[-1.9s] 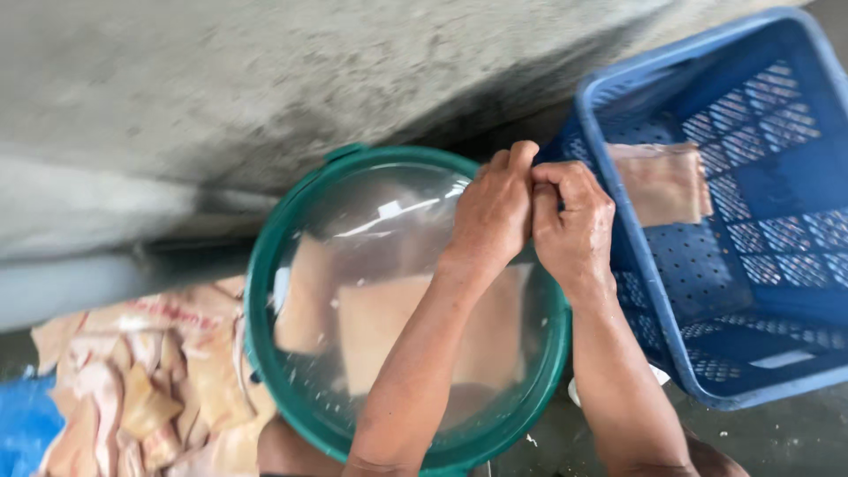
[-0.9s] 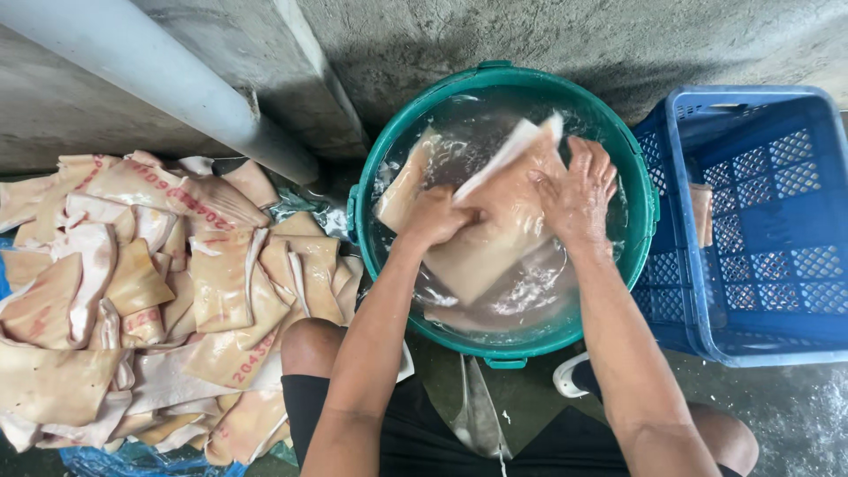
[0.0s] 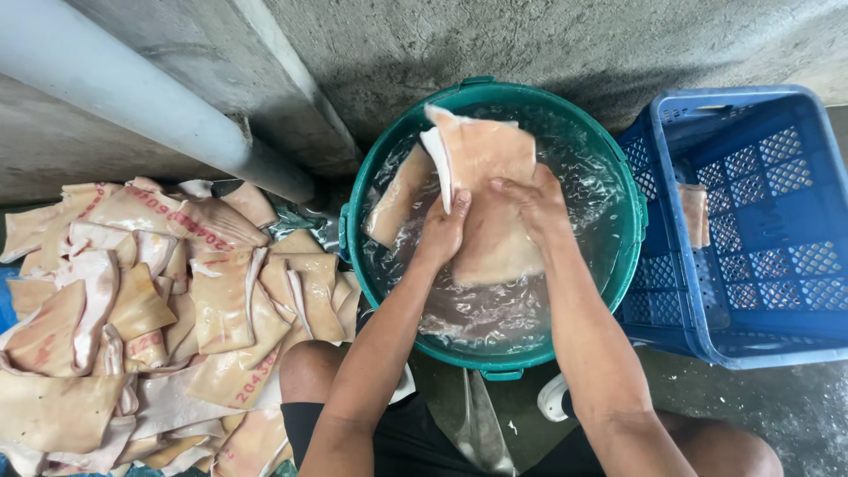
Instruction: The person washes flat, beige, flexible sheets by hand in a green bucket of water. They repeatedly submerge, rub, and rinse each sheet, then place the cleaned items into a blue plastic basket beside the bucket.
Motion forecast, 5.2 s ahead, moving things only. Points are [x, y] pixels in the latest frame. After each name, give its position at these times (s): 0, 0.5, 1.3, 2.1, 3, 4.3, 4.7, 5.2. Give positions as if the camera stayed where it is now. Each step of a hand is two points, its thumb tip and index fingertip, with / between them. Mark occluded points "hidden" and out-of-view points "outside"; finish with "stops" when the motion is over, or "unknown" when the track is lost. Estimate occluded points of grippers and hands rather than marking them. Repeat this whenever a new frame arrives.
large beige skin sheet with red stamp: [486, 196] [495, 216] [493, 198] [497, 187] [472, 192] [497, 170] [492, 170] [529, 187]
left hand: [465, 194]/[462, 193] [464, 190]/[484, 199] [469, 204]/[447, 186] [494, 212]/[499, 208] [438, 188]/[467, 192] [497, 239]/[480, 198] [493, 214]/[487, 196] [509, 192]/[502, 195]
right hand: [498, 183]/[518, 159] [511, 218]/[502, 188] [531, 150]/[516, 154] [520, 156]/[537, 135] [458, 207]/[443, 184] [523, 139]/[525, 146] [490, 263]/[509, 197] [533, 153]/[554, 143]

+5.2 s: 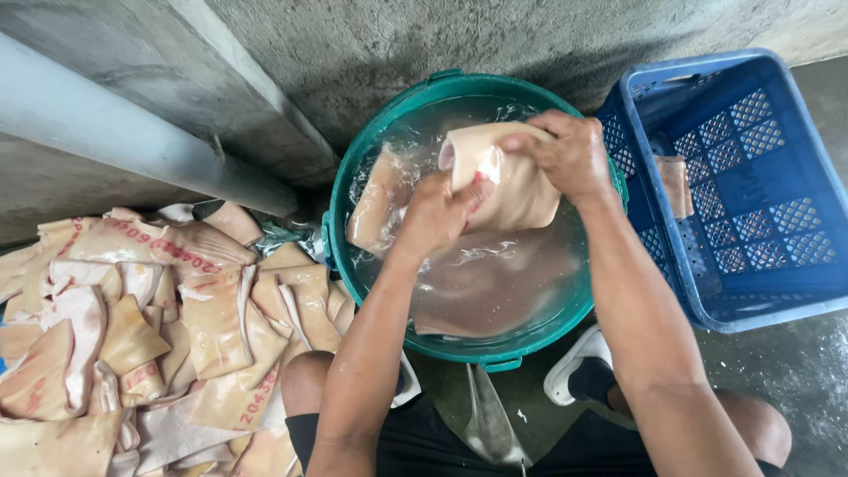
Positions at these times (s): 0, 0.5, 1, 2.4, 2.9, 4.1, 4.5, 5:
large beige skin sheet with red stamp: [504, 179] [466, 215] [459, 215] [463, 190] [475, 182] [458, 188] [465, 200] [443, 188]
left hand: [488, 185]/[482, 189] [432, 189]/[447, 192] [450, 194]/[455, 187] [437, 192]/[447, 189] [462, 192]/[459, 163] [413, 184]/[431, 188] [423, 183]/[447, 196] [392, 179]/[428, 164]
right hand: [507, 145]/[528, 131] [447, 214]/[448, 169] [467, 182]/[481, 160] [442, 222]/[448, 185] [494, 215]/[486, 175] [434, 204]/[434, 167] [440, 194]/[443, 168] [423, 231]/[434, 176]

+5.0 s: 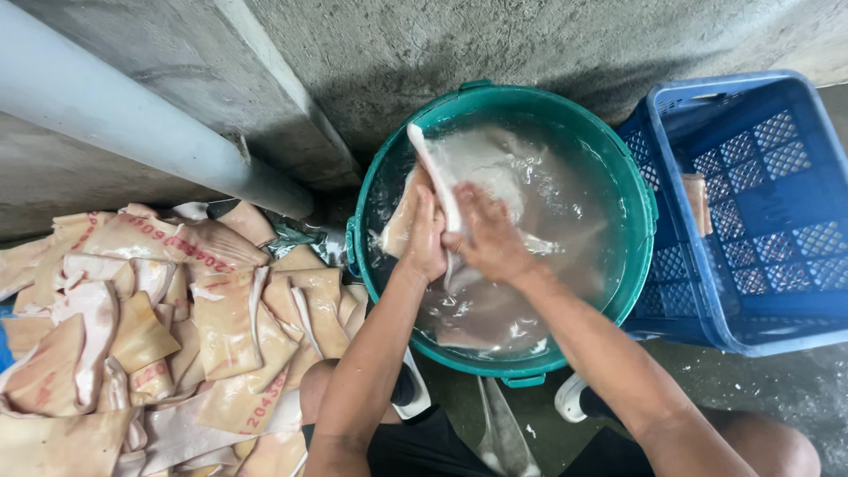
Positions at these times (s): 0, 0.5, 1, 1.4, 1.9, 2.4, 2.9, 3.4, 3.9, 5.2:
large beige skin sheet with red stamp: [466, 196] [506, 183] [506, 202] [524, 191] [514, 172] [509, 147] [501, 170] [489, 195] [582, 211] [582, 211]
folded beige skin sheet with white underside: [403, 215] [403, 215] [403, 215] [403, 215] [403, 215] [403, 215] [403, 215] [415, 192] [502, 187] [476, 204]
left hand: [417, 186]/[452, 172] [502, 217]/[459, 177] [489, 206]/[488, 201] [509, 220]/[488, 171] [484, 117]/[475, 110] [483, 98]/[440, 64] [470, 143]/[457, 90] [417, 203]/[406, 193] [482, 205]/[469, 193] [466, 221]/[476, 194]
right hand: [445, 239]/[458, 184] [525, 182]/[518, 166] [536, 187]/[556, 169] [554, 239]/[564, 176] [559, 149]/[581, 72] [535, 72]/[567, 44] [499, 156]/[498, 141] [487, 208]/[497, 165] [490, 216]/[478, 172] [449, 185]/[480, 160]

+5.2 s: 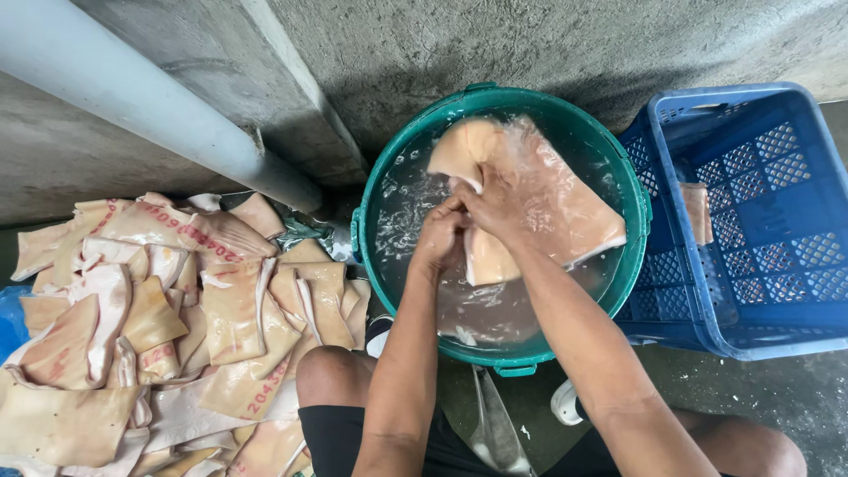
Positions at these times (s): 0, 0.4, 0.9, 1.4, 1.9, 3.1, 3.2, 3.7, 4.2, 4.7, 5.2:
folded beige skin sheet with white underside: [477, 199] [477, 214] [547, 197] [501, 201] [492, 214] [485, 211] [488, 221] [504, 205] [496, 202] [496, 195] [495, 194]
left hand: [468, 218]/[479, 193] [476, 205]/[424, 181] [435, 198]/[393, 187] [505, 174]/[464, 148] [476, 179]/[480, 181] [457, 172]/[478, 181] [478, 180]/[484, 182] [511, 195]/[461, 156] [476, 178]/[482, 182] [517, 194]/[471, 159] [522, 226]/[476, 184]
right hand: [453, 182]/[484, 160] [497, 197]/[493, 183] [594, 203]/[606, 158] [542, 179]/[556, 165] [506, 174]/[524, 148] [470, 213]/[467, 178] [489, 191]/[491, 170] [553, 160]/[558, 149] [506, 183]/[518, 162] [526, 200]/[546, 173] [521, 168]/[520, 151]

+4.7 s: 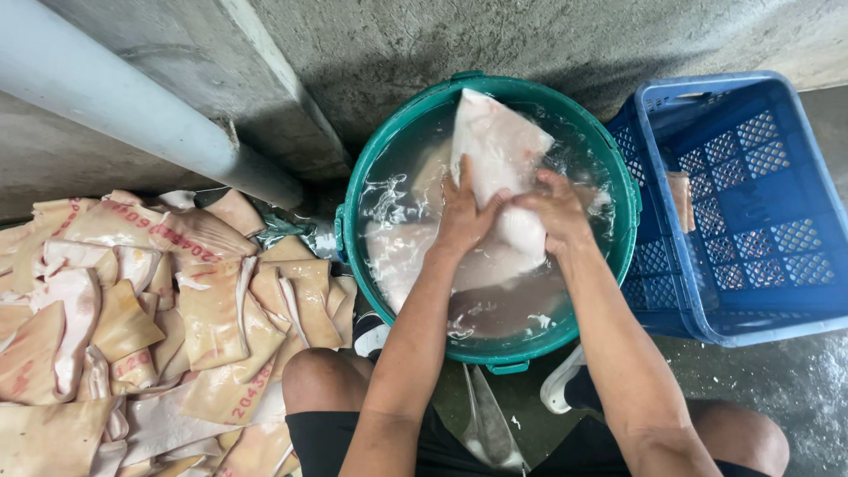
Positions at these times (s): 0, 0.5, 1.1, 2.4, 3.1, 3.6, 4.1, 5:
large beige skin sheet with red stamp: [580, 199] [580, 199] [580, 199] [580, 199] [538, 197] [527, 201] [523, 205] [505, 197]
folded beige skin sheet with white underside: [488, 196] [486, 196] [459, 193] [466, 217] [475, 228] [471, 248] [487, 257] [483, 213]
left hand: [508, 193]/[460, 157] [514, 226]/[465, 182] [513, 260]/[513, 250] [437, 190]/[435, 195] [462, 197]/[452, 191] [460, 226]/[466, 201] [465, 235]/[480, 206] [460, 172]/[452, 156]
right hand: [517, 200]/[538, 171] [512, 167]/[510, 149] [486, 194]/[511, 172] [443, 221]/[447, 189] [502, 184]/[502, 174] [544, 208]/[552, 200] [514, 181]/[514, 159] [531, 142]/[528, 137]

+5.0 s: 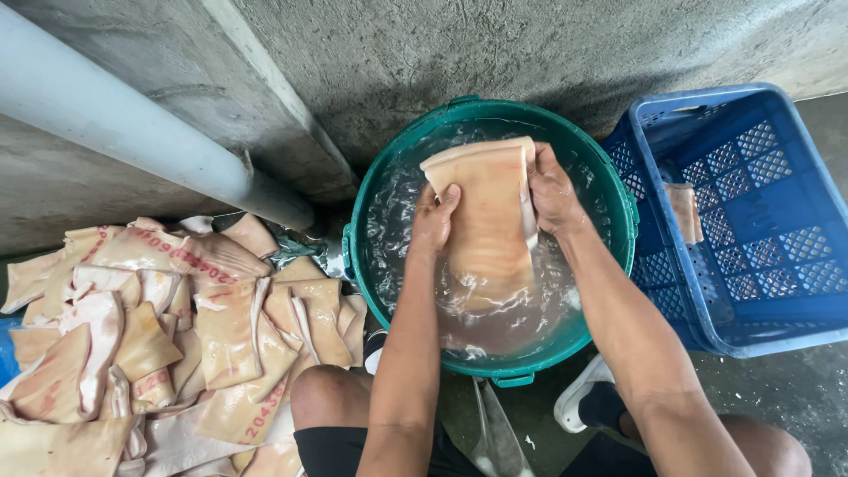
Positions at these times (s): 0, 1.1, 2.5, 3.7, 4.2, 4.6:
large beige skin sheet with red stamp: [488, 199] [496, 251] [525, 171] [538, 185] [536, 194] [554, 186]
folded beige skin sheet with white underside: [482, 223] [479, 258] [501, 195] [509, 207] [508, 213] [521, 206]
left hand: [458, 185]/[451, 170] [462, 207]/[432, 195] [486, 216]/[462, 163] [494, 219]/[475, 180] [492, 229]/[472, 192] [498, 223]/[481, 184]
right hand: [523, 154]/[520, 150] [493, 206]/[486, 203] [518, 213]/[526, 162] [526, 220]/[536, 179] [526, 228]/[536, 185] [536, 224]/[545, 187]

